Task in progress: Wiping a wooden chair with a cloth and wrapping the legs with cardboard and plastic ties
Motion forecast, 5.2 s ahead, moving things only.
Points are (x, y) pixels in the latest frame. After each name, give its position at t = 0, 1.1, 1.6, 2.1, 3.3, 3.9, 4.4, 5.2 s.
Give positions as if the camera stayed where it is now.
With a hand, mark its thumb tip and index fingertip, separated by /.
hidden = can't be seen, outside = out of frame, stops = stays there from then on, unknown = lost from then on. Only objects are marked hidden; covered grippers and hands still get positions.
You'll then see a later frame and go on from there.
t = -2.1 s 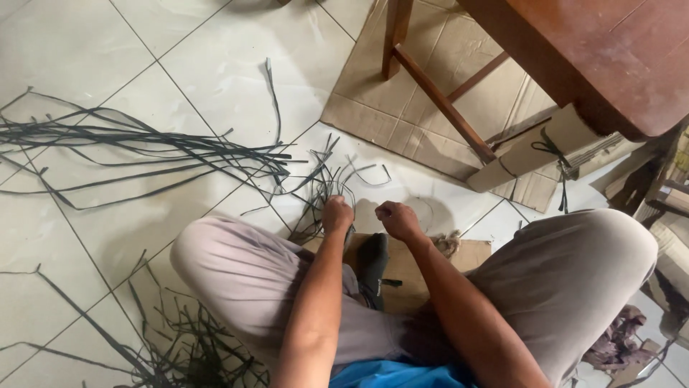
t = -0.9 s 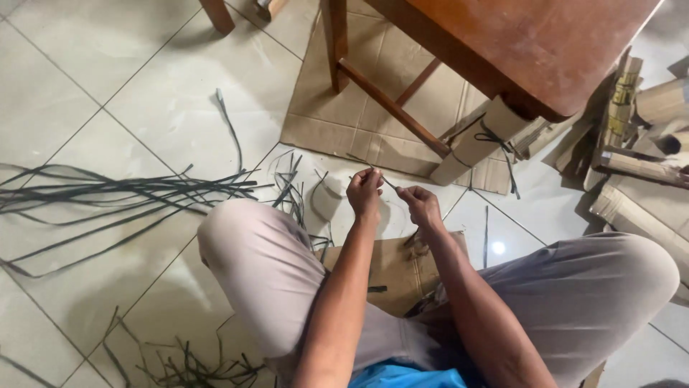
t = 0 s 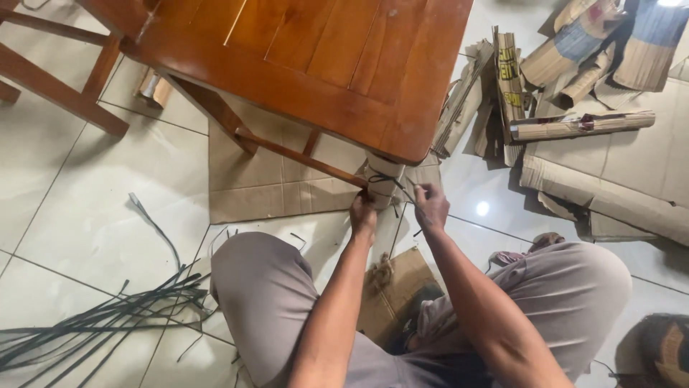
short black plastic tie: (394, 194) (390, 205) (388, 213) (390, 209) (384, 215) (381, 211) stops
left hand: (373, 196)/(371, 190) (371, 205)/(369, 210) (389, 212)/(388, 218) (391, 215)/(388, 213) (380, 215)/(380, 218) (380, 218)/(381, 220) (381, 213)/(378, 215) (379, 214)/(377, 213)
right hand: (417, 186)/(418, 188) (405, 204)/(399, 209) (383, 235)/(384, 239) (400, 214)/(395, 206) (390, 225)/(388, 223) (395, 224)/(385, 213) (388, 213)/(387, 215) (384, 216)/(385, 214)

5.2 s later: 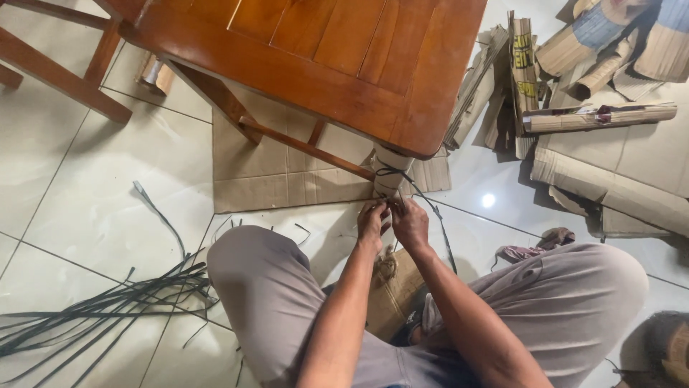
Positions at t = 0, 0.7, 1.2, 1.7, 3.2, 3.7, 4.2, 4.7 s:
right hand: (390, 206)/(392, 205) (401, 207)/(400, 206) (404, 202)/(396, 186) (398, 197)/(394, 193) (390, 204)/(389, 200) (389, 204)/(389, 201) (387, 208)/(387, 204) (388, 209)/(386, 208)

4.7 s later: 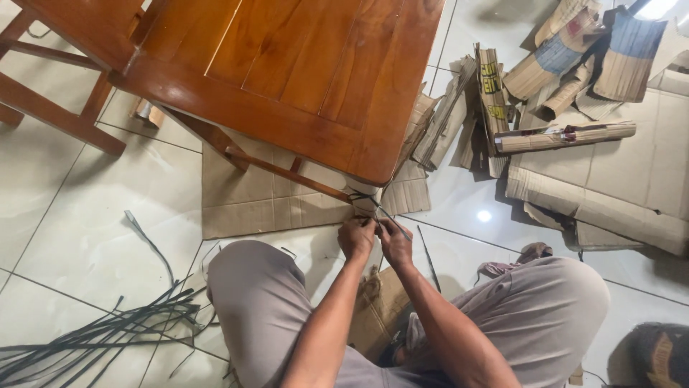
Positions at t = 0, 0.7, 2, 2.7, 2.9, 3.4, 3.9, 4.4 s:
right hand: (374, 225)/(372, 225) (376, 221)/(374, 219) (374, 224)/(372, 222) (372, 224)/(371, 224) (372, 224)/(371, 223) (382, 222)/(379, 224) (379, 231)/(383, 236) (388, 226)/(385, 230)

